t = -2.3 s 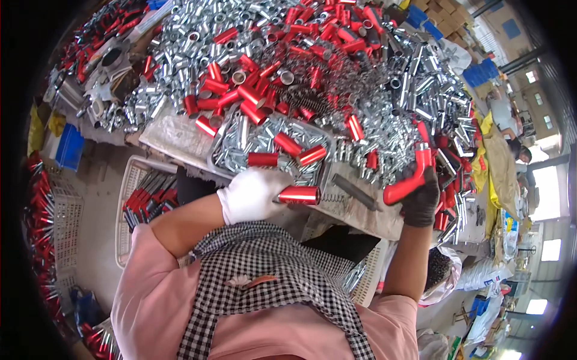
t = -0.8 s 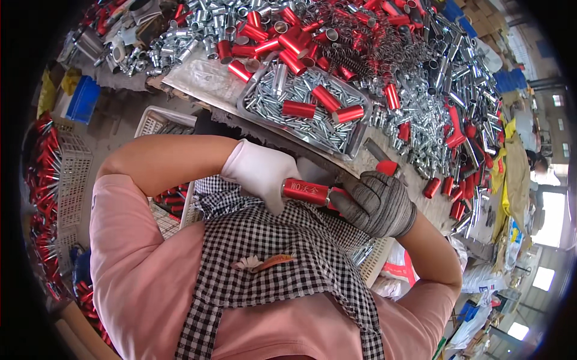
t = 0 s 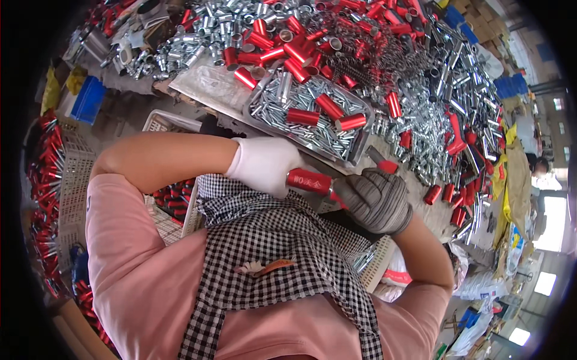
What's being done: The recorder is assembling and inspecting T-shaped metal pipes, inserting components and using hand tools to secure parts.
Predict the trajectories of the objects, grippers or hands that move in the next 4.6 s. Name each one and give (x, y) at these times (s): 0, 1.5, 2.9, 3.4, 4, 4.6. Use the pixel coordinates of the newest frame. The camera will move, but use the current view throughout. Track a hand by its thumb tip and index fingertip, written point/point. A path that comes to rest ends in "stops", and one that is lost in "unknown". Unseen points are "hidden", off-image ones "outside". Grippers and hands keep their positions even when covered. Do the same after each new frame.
steel pipe assembly with red sleeve: (307, 181) (311, 181) (279, 115) (274, 170) (301, 158) (252, 144)
red angled pistol-grip handle: (347, 193) (344, 200) (285, 185) (231, 193) hidden hidden
left hand: (284, 190)/(282, 178) (286, 176)/(289, 167) (263, 66)/(274, 54) (290, 181)/(299, 184) (298, 172)/(307, 156) (262, 156)/(270, 132)
right hand: (344, 201)/(337, 182) (339, 206)/(335, 183) (280, 195)/(290, 154) (404, 138)/(401, 127) (333, 147)/(329, 136) (284, 19)/(265, 1)

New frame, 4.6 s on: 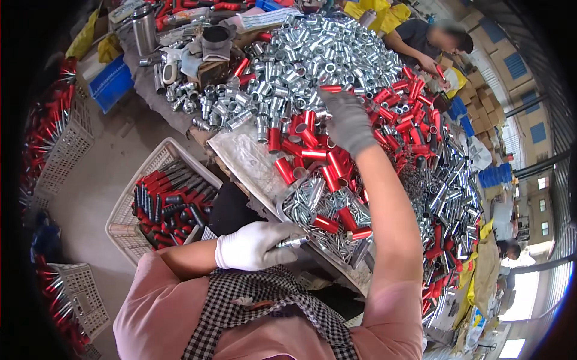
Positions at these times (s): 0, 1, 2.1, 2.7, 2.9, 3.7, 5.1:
steel pipe assembly with red sleeve: (284, 244) (294, 262) (290, 269) (292, 272) (277, 244) (304, 275) hidden
silver threaded end cap: hidden (316, 261) (312, 271) (313, 273) (299, 237) hidden hidden
left hand: (294, 259)/(300, 236) (298, 281)/(303, 262) (300, 286)/(310, 266) (298, 283)/(306, 264) (286, 251)/(287, 238) (312, 257)/(317, 258) (307, 264)/(310, 261)
right hand: (331, 118)/(322, 92) (319, 271)/(322, 237) (318, 282)/(327, 251) (309, 284)/(312, 265) (306, 294)/(313, 254) (309, 270)/(304, 267) (310, 249)/(318, 233)

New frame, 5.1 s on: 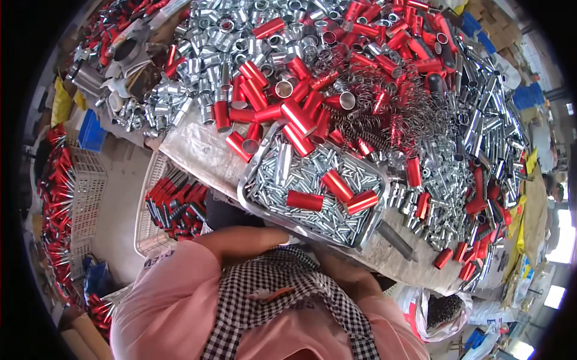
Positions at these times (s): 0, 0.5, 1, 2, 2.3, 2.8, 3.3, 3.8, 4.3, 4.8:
steel pipe assembly with red sleeve: hidden (307, 248) (203, 223) hidden hidden hidden hidden hidden hidden hidden
red angled pistol-grip handle: hidden (332, 278) (256, 268) hidden hidden hidden hidden hidden hidden hidden
wide slotted steel tube: (284, 163) (284, 163) (284, 163) (284, 163) (284, 163) (291, 165) (291, 149) (308, 234) (325, 249) (316, 257)
narrow steel barrel tube: hidden hidden hidden hidden hidden hidden (423, 207) (340, 250) (336, 267) (331, 262)
left hand: (325, 235)/(330, 229) (275, 198)/(285, 197) (157, 208)/(179, 202) (245, 192)/(232, 166) (291, 165)/(286, 137) (297, 176)/(288, 153) (285, 154)/(284, 139) (298, 190)/(328, 205) (339, 271)/(350, 245) (331, 267)/(342, 241)
right hand: (322, 219)/(328, 198) (330, 276)/(319, 258) (251, 228)/(241, 238) (263, 264)/(260, 251) (325, 263)/(329, 239) (424, 157)/(439, 151) (414, 233)/(407, 218) (346, 273)/(321, 257) (332, 300)/(324, 258) (320, 279)/(319, 255)

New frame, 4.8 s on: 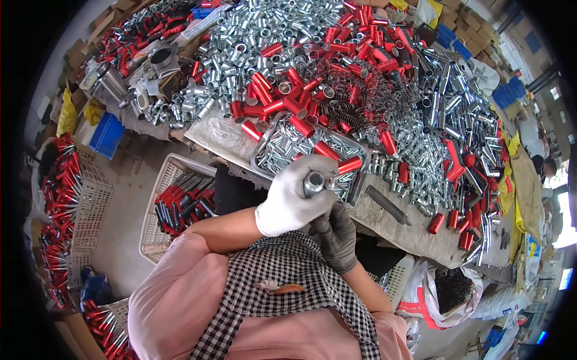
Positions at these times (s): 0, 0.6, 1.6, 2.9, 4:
wide slotted steel tube: (314, 183) (321, 198) (319, 148) hidden hidden
narrow steel barrel tube: (328, 209) hidden (343, 198) (370, 201) (400, 204)
left hand: (327, 196)/(332, 169) (330, 209)/(345, 188) (314, 139)/(324, 128) (325, 106)/(331, 95) (436, 158)/(429, 141)
right hand: (320, 222)/(318, 207) (320, 222)/(328, 202) (334, 218)/(335, 195) (371, 220)/(376, 203) (392, 221)/(396, 207)

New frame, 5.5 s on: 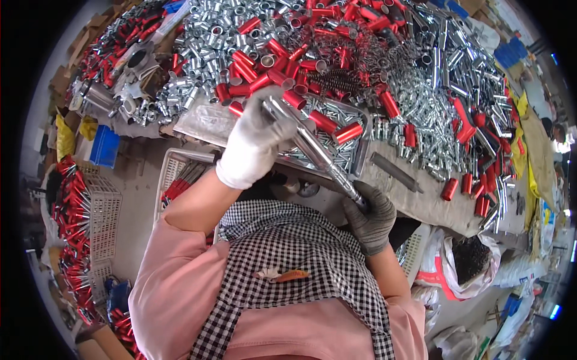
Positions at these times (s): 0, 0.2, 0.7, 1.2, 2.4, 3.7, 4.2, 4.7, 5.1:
wide slotted steel tube: (300, 135) (320, 184) (307, 203) (325, 178) (326, 203) (377, 172) (384, 165) (383, 174) (348, 162)
narrow steel barrel tube: (346, 186) (351, 205) (347, 200) (343, 195) hidden (384, 204) (385, 197) (384, 209) (357, 200)
red cylindrical sleeve: (389, 104) (389, 104) (389, 104) (389, 104) (389, 104) hidden (393, 116) (392, 116) (338, 129)
left hand: (292, 118)/(284, 95) (296, 168)/(302, 158) (299, 197)/(299, 194) (288, 111)/(290, 105) (315, 212)/(310, 195) (394, 114)/(402, 109) (389, 109)/(392, 106) (391, 118)/(398, 95) (335, 136)/(341, 105)
right hand: (345, 200)/(355, 184) (334, 210)/(344, 193) (302, 222)/(306, 192) (327, 200)/(333, 181) (323, 213)/(333, 188) (382, 215)/(380, 197) (387, 212)/(379, 198) (388, 225)/(376, 205) (363, 217)/(350, 199)

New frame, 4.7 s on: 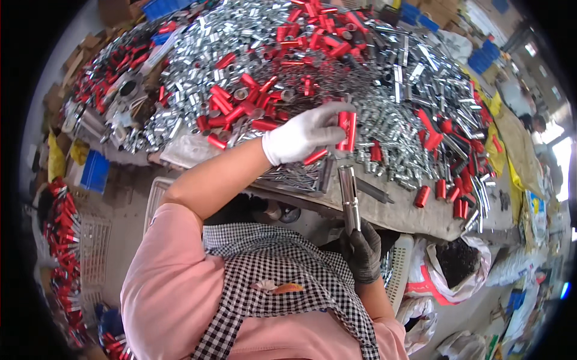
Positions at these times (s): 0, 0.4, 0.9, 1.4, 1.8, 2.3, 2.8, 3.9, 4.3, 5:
wide slotted steel tube: (348, 187) (314, 180) (299, 204) (234, 209) (257, 224) (254, 218) hidden hidden hidden hidden
narrow steel barrel tube: (352, 219) (326, 213) (304, 219) (240, 235) (250, 245) (249, 232) hidden hidden hidden hidden
red cylindrical sleeve: (346, 131) (303, 149) (288, 179) (235, 182) (270, 196) (269, 180) (262, 179) (254, 181) (288, 197) (300, 194)
dark coil spring: hidden hidden hidden hidden hidden hidden hidden hidden (303, 189) (329, 186)
left hand: (345, 133)/(354, 113) (296, 155)/(301, 128) (282, 190)/(288, 156) (232, 161)/(246, 171) (268, 209)/(274, 213) (273, 197)/(273, 202) (269, 197)/(267, 203) (259, 202)/(257, 199) (288, 208)/(284, 196) (303, 206)/(296, 192)
right hand: (357, 232)/(345, 217) (332, 227)/(320, 214) (307, 222)/(289, 212) (279, 210)/(276, 194) (300, 107)/(294, 98) (307, 93)/(310, 80) (300, 101)/(313, 91) (301, 103)/(300, 96) (304, 194)/(300, 181) (421, 108)/(423, 115)

